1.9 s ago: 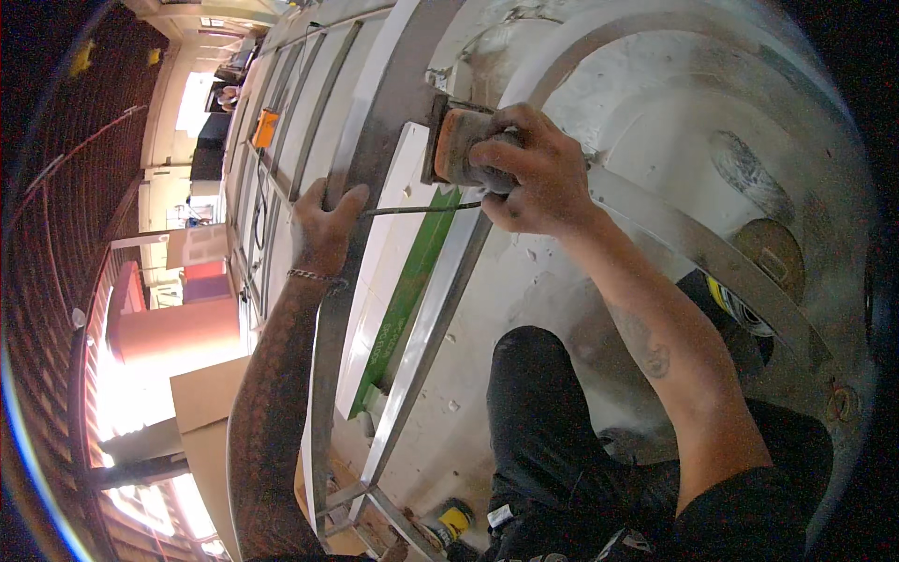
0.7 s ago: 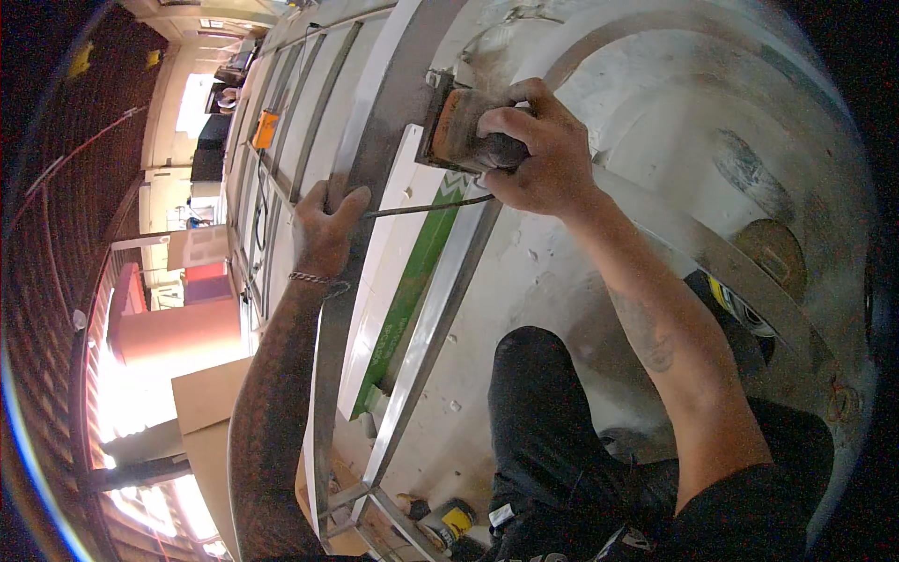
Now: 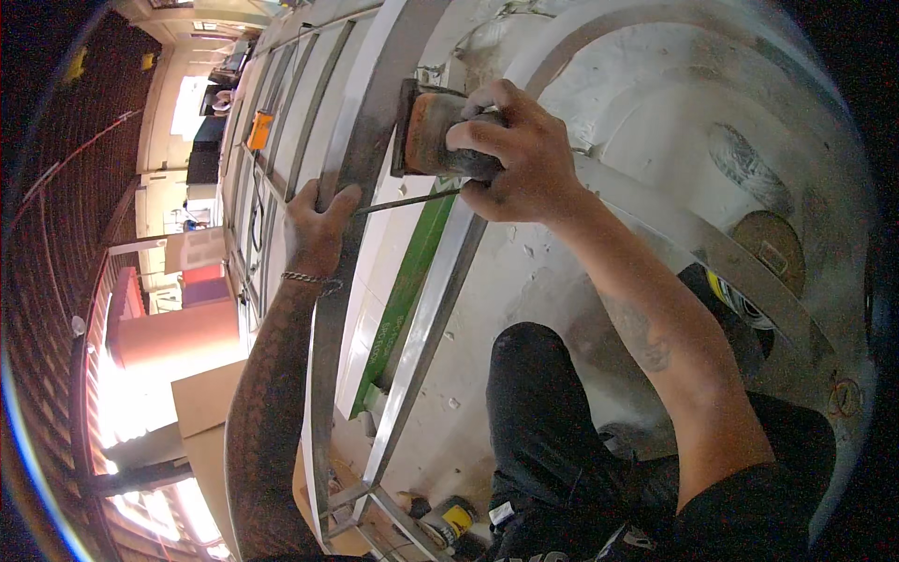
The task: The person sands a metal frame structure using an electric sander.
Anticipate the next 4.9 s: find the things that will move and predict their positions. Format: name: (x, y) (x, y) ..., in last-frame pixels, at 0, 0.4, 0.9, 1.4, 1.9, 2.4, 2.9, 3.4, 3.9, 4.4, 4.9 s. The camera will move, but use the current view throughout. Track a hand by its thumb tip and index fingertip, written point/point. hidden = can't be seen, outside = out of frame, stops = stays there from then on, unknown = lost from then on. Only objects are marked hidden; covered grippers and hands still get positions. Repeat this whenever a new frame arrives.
orange and grey electric palm sander: (440, 135) (441, 135) (439, 132) (425, 143) (431, 141) (460, 131) (456, 127) (448, 130) (455, 120) (440, 115) (455, 112)
left hand: (354, 185)/(345, 193) (352, 187)/(345, 188) (354, 183)/(341, 192) (353, 179)/(346, 190) (350, 178)/(344, 186) (352, 176)/(346, 186) (354, 175)/(347, 191) (352, 177)/(344, 192) (353, 175)/(346, 192) (353, 175)/(350, 183) (365, 174)/(360, 172)
right hand: (480, 166)/(463, 137) (482, 164)/(463, 138) (474, 165)/(457, 139) (467, 172)/(449, 146) (463, 184)/(445, 141) (487, 160)/(476, 125) (489, 156)/(476, 126) (485, 160)/(470, 131) (489, 151)/(477, 119) (480, 144)/(463, 112) (486, 136)/(476, 98)

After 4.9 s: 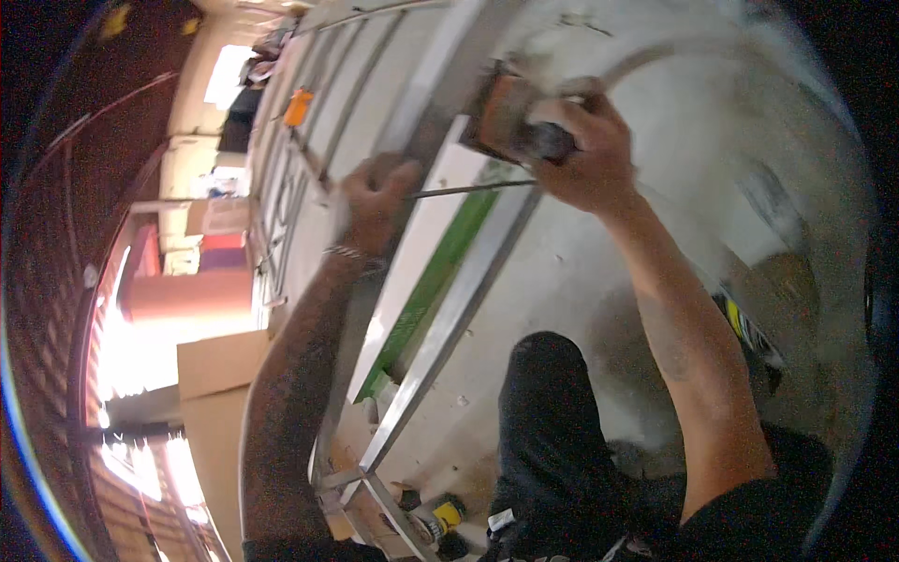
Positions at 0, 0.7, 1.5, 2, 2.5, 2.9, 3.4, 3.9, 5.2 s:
orange and grey electric palm sander: (513, 117) (539, 56) (514, 79) (530, 83) (517, 93) (496, 89) (513, 63) (500, 83) (514, 79)
left hand: (413, 164)/(405, 161) (432, 161)/(405, 170) (406, 173)/(387, 179) (411, 166)/(382, 179) (389, 176)/(360, 188) (384, 174)/(356, 183) (398, 160)/(363, 161) (408, 149)/(375, 158) (404, 142)/(369, 161)
right hand: (539, 145)/(536, 107) (549, 39)/(583, 28) (541, 52)/(577, 42) (560, 62)/(593, 55) (540, 78)/(578, 71) (515, 82)/(559, 63) (536, 40)/(568, 28) (517, 54)/(554, 26) (532, 62)/(575, 36)

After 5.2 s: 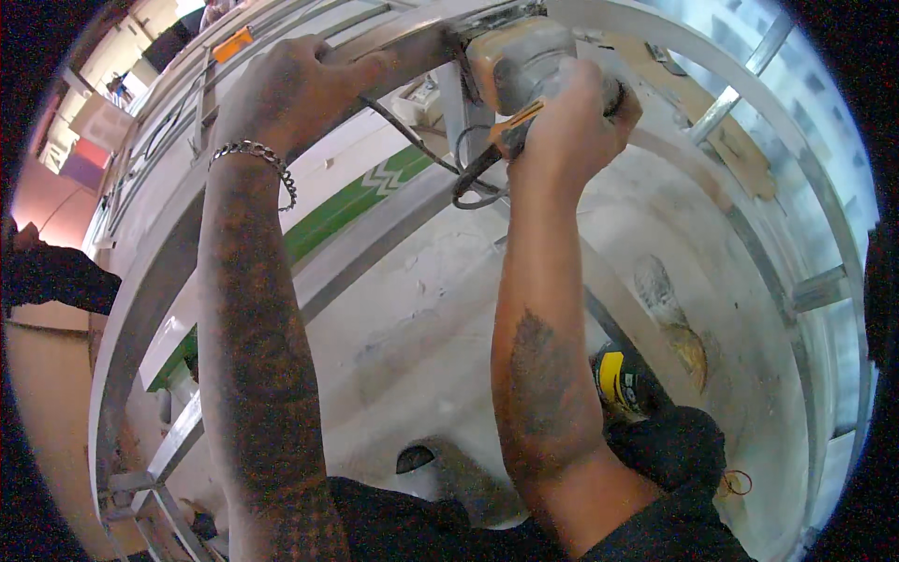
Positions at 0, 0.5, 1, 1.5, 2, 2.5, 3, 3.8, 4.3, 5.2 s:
orange and grey electric palm sander: (528, 67) (514, 67) (554, 51) (541, 51) (529, 53) (524, 56) (524, 60) (535, 37) (510, 65) (583, 22)
left hand: (379, 58)/(316, 68) (376, 61)/(318, 70) (369, 58)/(313, 67) (365, 62)/(313, 64) (381, 60)/(316, 68) (376, 63)/(319, 76) (366, 62)/(310, 74) (374, 61)/(315, 66) (369, 66)/(313, 68) (360, 62)/(313, 64)
right hand: (566, 60)/(605, 68) (556, 61)/(597, 69) (607, 39)/(629, 55) (597, 37)/(609, 47) (579, 51)/(601, 58) (552, 62)/(600, 61) (549, 69)/(605, 64) (579, 39)/(618, 43) (524, 68)/(577, 59) (648, 19)/(665, 46)

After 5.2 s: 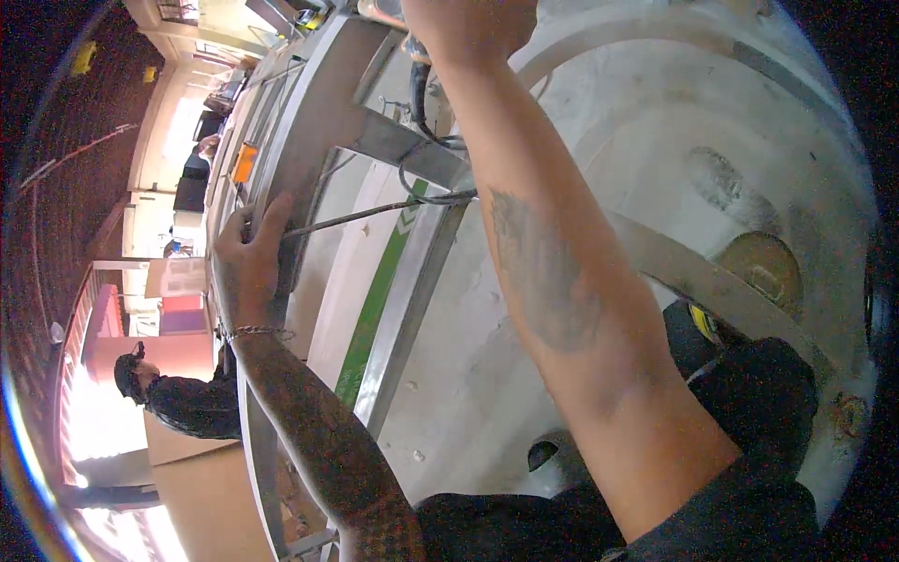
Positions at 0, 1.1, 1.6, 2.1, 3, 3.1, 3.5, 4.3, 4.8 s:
orange and grey electric palm sander: (393, 11) (386, 42) (377, 51) (363, 58) (379, 56) (381, 51) (400, 45) (360, 65) (333, 78)
right hand: outside outside (398, 4)/outside (380, 20)/outside (396, 15)/outside (401, 5)/outside outside (383, 19)/outside (348, 44)/outside

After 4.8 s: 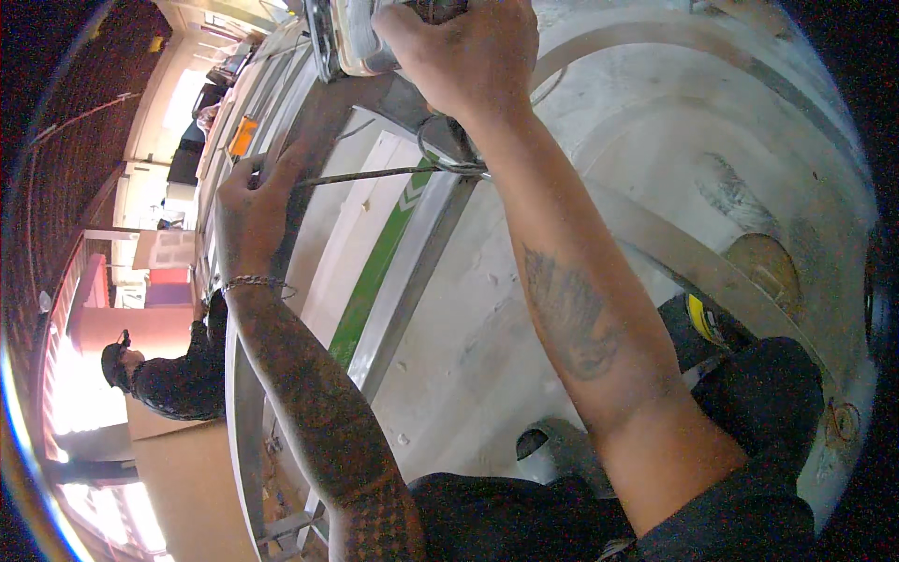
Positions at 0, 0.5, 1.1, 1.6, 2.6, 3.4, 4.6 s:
orange and grey electric palm sander: (368, 31) (374, 64) (391, 12) (394, 16) (401, 25) (394, 55) outside
right hand: outside (387, 64)/outside outside outside outside (415, 27)/outside outside

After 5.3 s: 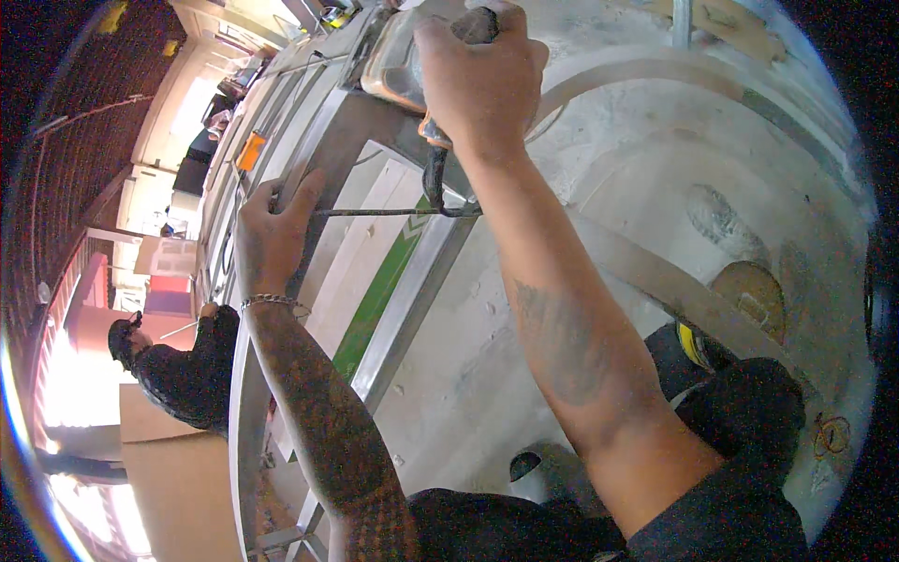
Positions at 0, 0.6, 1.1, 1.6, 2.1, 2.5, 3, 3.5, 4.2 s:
orange and grey electric palm sander: (410, 62) (409, 47) (408, 53) (421, 46) (434, 38) (403, 74) (444, 82) outside (483, 6)
left hand: (312, 173)/(296, 185) (316, 175)/(289, 187) (318, 172)/(287, 182) (309, 175)/(287, 185) (320, 170)/(289, 183) (317, 149)/(307, 173) (330, 134)/(323, 158) (327, 139)/(324, 162) (288, 172)/(265, 176)
right hand: (438, 14)/(487, 10) outside/(496, 1) (433, 7)/(476, 8) (453, 0)/outside outside (420, 50)/(465, 14) (457, 84)/(486, 24) outside (480, 12)/outside

